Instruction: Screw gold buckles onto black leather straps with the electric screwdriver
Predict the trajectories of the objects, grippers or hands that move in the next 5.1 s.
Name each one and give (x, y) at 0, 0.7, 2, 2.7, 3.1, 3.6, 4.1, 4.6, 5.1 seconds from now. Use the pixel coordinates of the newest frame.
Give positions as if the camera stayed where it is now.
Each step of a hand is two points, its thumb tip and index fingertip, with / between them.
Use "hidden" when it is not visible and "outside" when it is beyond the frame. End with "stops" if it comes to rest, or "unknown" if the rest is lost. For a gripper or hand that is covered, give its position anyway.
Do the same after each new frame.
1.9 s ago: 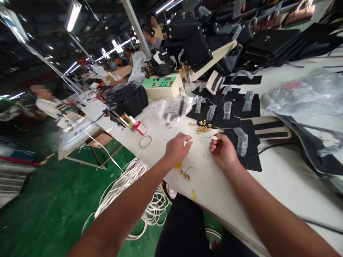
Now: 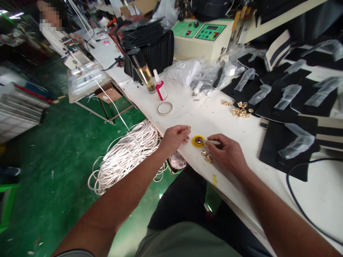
small white-handled pointed tool: (212, 142) (219, 140) (224, 138) (250, 127) (253, 125) (233, 133) (217, 141) (221, 140) (223, 140)
small gold buckle: (190, 129) (195, 143) (201, 150) (202, 153) stops
small gold buckle: hidden hidden hidden hidden (219, 101) (214, 103) (195, 147) (200, 135) (198, 140)
left hand: (192, 130)/(191, 129) (196, 146)/(197, 144) (199, 150)/(200, 150) (200, 133)/(198, 130) (221, 101)/(224, 97) (214, 104)/(214, 104) (196, 146)/(194, 145) (202, 134)/(200, 133) (200, 138)/(198, 137)
right hand: (207, 143)/(208, 143) (216, 140)/(215, 138) (221, 138)/(220, 138) (254, 123)/(247, 129) (259, 120)/(250, 127) (231, 132)/(228, 132) (212, 141)/(213, 141) (214, 140)/(214, 141) (216, 141)/(217, 143)

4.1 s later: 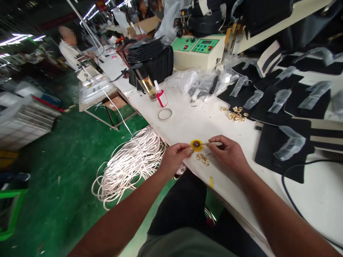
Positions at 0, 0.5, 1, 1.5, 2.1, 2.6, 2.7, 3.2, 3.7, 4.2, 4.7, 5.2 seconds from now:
small white-handled pointed tool: (213, 144) (216, 143) (218, 143) (219, 140) (220, 137) (220, 137) (219, 138) (219, 138) (224, 135) (229, 132) (230, 130) (228, 133)
small gold buckle: (192, 150) (197, 138) (196, 143) (199, 135) (199, 143) (201, 140) (201, 140) (201, 141) (197, 147) (200, 149) stops
small gold buckle: hidden hidden hidden hidden hidden hidden hidden hidden hidden (233, 104) (227, 106) (206, 119)
left hand: (193, 149)/(191, 148) (199, 138)/(197, 137) (197, 141)/(195, 141) (201, 133)/(200, 132) (200, 142)/(198, 141) (203, 142)/(200, 141) (203, 142)/(200, 141) (204, 142)/(200, 142) (197, 147)/(196, 145) (196, 131)/(196, 127) (223, 107)/(222, 108) (203, 120)/(203, 118)
right hand: (207, 144)/(209, 144) (209, 143)/(210, 144) (211, 144)/(213, 146) (212, 140)/(214, 140) (216, 136)/(216, 137) (215, 136)/(215, 137) (215, 136)/(215, 136) (214, 137)/(214, 138) (224, 132)/(223, 136) (232, 128)/(227, 134) (235, 125)/(229, 132) (229, 129)/(227, 134)

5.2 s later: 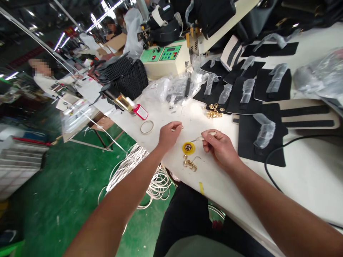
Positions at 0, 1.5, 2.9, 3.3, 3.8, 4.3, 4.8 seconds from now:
small white-handled pointed tool: (204, 136) (196, 145) (199, 146) (197, 146) (197, 145) (198, 146) (199, 139)
small gold buckle: (182, 126) (181, 151) (179, 156) stops
small gold buckle: hidden hidden hidden hidden (203, 109) (179, 125) (177, 139)
left hand: (182, 126)/(182, 124) (183, 152)/(178, 142) (175, 148)/(175, 142) (192, 117)/(194, 113) (201, 109)/(203, 111) (180, 124)/(180, 126) (177, 140)/(177, 140)
right hand: (202, 133)/(204, 138) (191, 145)/(193, 144) (194, 148)/(195, 148) (195, 148)/(194, 149) (195, 148)/(193, 149) (192, 147)/(194, 149) (195, 139)/(197, 137)

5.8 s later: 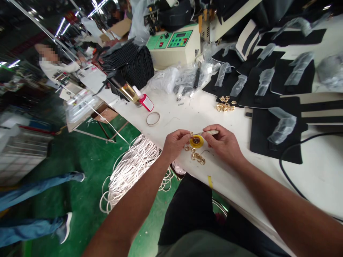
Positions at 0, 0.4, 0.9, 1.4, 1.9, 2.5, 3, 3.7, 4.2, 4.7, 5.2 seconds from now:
small gold buckle: (191, 133) (191, 135) (184, 138) stops
small gold buckle: hidden hidden hidden hidden (224, 96) (213, 98) (181, 140) (187, 139) (188, 139) (185, 137) (184, 143)
left hand: (192, 136)/(191, 136) (192, 137)/(190, 137) (183, 139)/(183, 139) (186, 129)/(186, 127) (223, 97)/(225, 96) (215, 101)/(217, 99) (181, 141)/(183, 136) (192, 144)/(187, 133) (192, 144)/(187, 133) (187, 143)/(183, 134) (186, 120)/(185, 117)
right hand: (202, 133)/(204, 132) (202, 133)/(204, 133) (202, 139)/(202, 138) (202, 139)/(202, 140) (203, 138)/(201, 139) (204, 138)/(203, 139) (204, 134)/(207, 133) (201, 135)/(203, 135) (200, 135)/(202, 135) (201, 133)/(203, 135) (208, 127)/(207, 131)

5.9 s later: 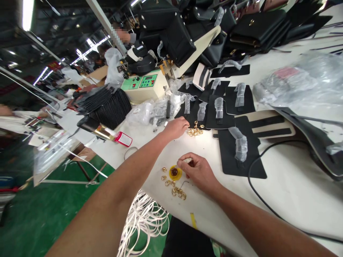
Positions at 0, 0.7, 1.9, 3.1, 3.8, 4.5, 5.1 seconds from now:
small white-handled pointed tool: (185, 161) (183, 168) (179, 175) (178, 157) (164, 152) (156, 150) (156, 150)
small gold buckle: (188, 129) (159, 180) (167, 183) (162, 189) (161, 188) (159, 201) outside
left hand: (186, 126)/(189, 127) (158, 184)/(161, 179) (165, 185)/(167, 180) (159, 188)/(162, 184) (158, 189)/(161, 185) (154, 210)/(161, 200) outside
right hand: (177, 162)/(179, 164) (174, 171)/(179, 169) (171, 177)/(178, 179) (174, 164)/(180, 155) (162, 157)/(162, 153) (153, 202)/(160, 191) outside

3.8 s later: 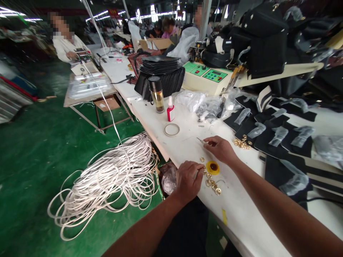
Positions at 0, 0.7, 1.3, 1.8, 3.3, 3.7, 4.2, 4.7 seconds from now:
small white-handled pointed tool: (206, 143) (198, 137) stops
black leather piece with plastic-wrapped strap: (287, 181) (287, 181) (287, 181) (293, 185) outside outside outside outside
small gold buckle: (204, 171) (216, 180) outside outside hidden hidden hidden hidden
left hand: (202, 170)/(204, 168) (217, 185)/(211, 180) outside (298, 179)/(318, 186) outside outside unknown
right hand: (205, 145)/(203, 142) (226, 178)/(220, 173) outside outside unknown

